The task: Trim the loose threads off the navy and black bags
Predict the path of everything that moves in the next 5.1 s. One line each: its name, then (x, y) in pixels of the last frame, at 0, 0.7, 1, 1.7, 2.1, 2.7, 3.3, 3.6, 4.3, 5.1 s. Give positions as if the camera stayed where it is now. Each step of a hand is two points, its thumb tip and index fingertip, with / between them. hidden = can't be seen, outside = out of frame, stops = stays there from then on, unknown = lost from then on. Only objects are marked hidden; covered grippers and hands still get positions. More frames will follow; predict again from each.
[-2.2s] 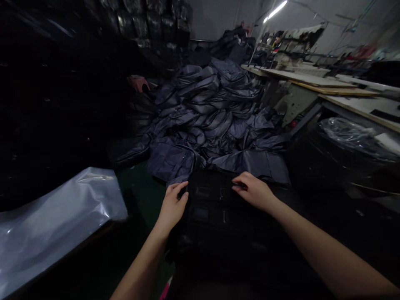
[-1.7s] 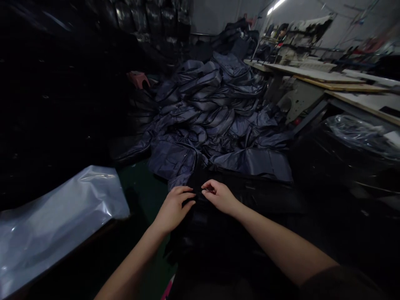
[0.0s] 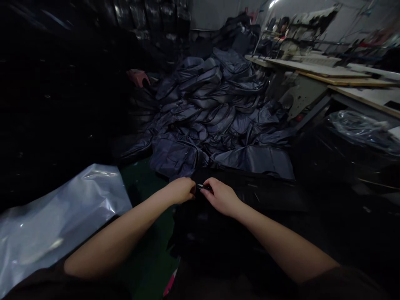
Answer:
black bag: (228, 217) (228, 217) (233, 218) (231, 215) (239, 217) (232, 218) (232, 219) (232, 219) (239, 219) (242, 220)
black thread snips: (204, 187) (202, 195) (201, 192) (228, 171) (291, 161) (290, 187) (283, 191) (283, 192) (284, 193) (291, 193)
left hand: (194, 197)/(194, 195) (192, 195)/(194, 194) (184, 179)/(182, 177) (177, 215)/(176, 208) (174, 214)/(170, 205) (173, 217)/(170, 207) (174, 217)/(172, 205) (174, 216)/(172, 205) (181, 205)/(178, 193) (267, 203)/(267, 205)
right hand: (203, 191)/(204, 187) (201, 197)/(202, 195) (202, 193)/(202, 192) (222, 172)/(222, 167) (286, 160)/(286, 156) (283, 186)/(284, 181) (278, 190)/(274, 184) (278, 190)/(274, 184) (278, 192)/(274, 186) (283, 195)/(283, 186)

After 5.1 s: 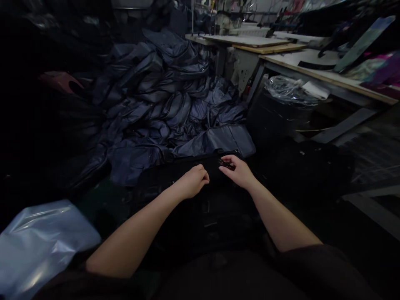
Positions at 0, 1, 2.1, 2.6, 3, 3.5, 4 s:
black thread snips: (227, 165) (221, 176) (212, 197) (200, 201) (208, 210) (215, 208) (203, 209)
left hand: (208, 181)/(209, 183) (206, 184)/(208, 185) (147, 207)/(148, 200) (138, 221)/(140, 215) (135, 222)/(137, 216) (131, 223)/(134, 218) (92, 231)/(97, 225)
right hand: (221, 168)/(221, 160) (220, 182)/(218, 176) (212, 212)/(203, 201) (194, 210)/(199, 204) (202, 218)/(207, 208) (210, 212)/(210, 210) (196, 217)/(206, 210)

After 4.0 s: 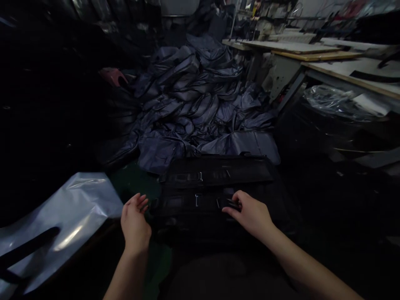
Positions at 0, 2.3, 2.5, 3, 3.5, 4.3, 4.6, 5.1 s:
navy bag with lining: (238, 144) (238, 144) (232, 156) (233, 152) (246, 132) (223, 179) (216, 192) (225, 187)
black thread snips: (233, 203) hidden hidden hidden (262, 88) (229, 210) (257, 210) (236, 205)
left hand: (137, 198)/(140, 195) (200, 177)/(201, 176) (192, 174)/(193, 172) (186, 169)/(188, 168) (187, 174)/(188, 173) (196, 192)/(191, 194) (182, 210)/(181, 209) (199, 195)/(199, 186)

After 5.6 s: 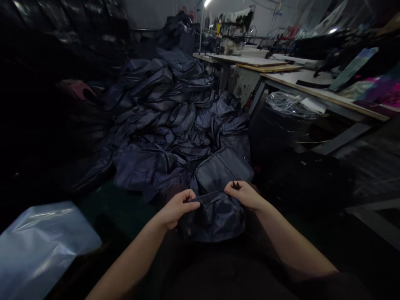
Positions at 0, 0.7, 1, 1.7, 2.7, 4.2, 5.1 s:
navy bag with lining: (217, 196) (220, 178) (220, 178) (219, 179) stops
black thread snips: (236, 186) (213, 194) (213, 194) (217, 197) (215, 196) (216, 199) (218, 191)
left hand: (201, 203)/(196, 203) (205, 195)/(207, 193) (206, 196)/(208, 194) (203, 196)/(204, 193) (204, 196)/(206, 192) (204, 198)/(206, 195) (202, 200)/(204, 202)
right hand: (224, 190)/(228, 195) (212, 198)/(211, 192) (212, 197)/(210, 191) (213, 198)/(211, 193) (213, 198)/(210, 192) (212, 200)/(210, 195) (213, 196)/(210, 191)

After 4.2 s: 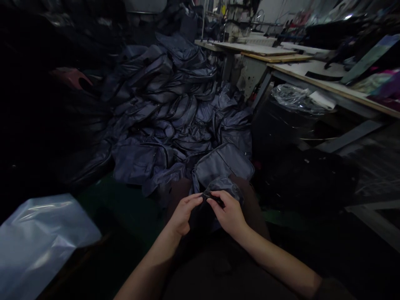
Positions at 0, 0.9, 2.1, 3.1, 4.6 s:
black thread snips: (215, 199) (217, 191) (208, 189) (210, 194) (214, 211)
left hand: (203, 198)/(205, 194) (201, 200)/(202, 202) (201, 199)/(201, 195) (198, 195)/(197, 192) (206, 210)/(206, 211)
right hand: (211, 200)/(209, 195) (213, 197)/(209, 191) (202, 197)/(199, 192) (202, 196)/(203, 195) (205, 219)/(208, 217)

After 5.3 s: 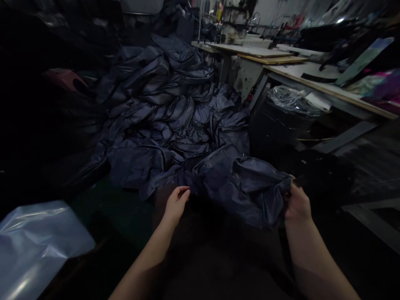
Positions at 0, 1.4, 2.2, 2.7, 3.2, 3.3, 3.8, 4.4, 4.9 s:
navy bag with lining: (244, 185) (375, 179) (290, 184) (262, 189) (240, 190) (236, 190) (229, 178) (225, 173) (223, 174)
black thread snips: hidden hidden hidden hidden hidden hidden (229, 215) (234, 202) (224, 198)
left hand: (191, 191)/(189, 188) (248, 140)/(246, 143) (207, 186)/(200, 196) (203, 162)/(201, 168) (200, 198)/(199, 197) (200, 203)/(198, 204) (199, 197)/(200, 198) (208, 216)/(209, 210) (209, 216)/(211, 217)

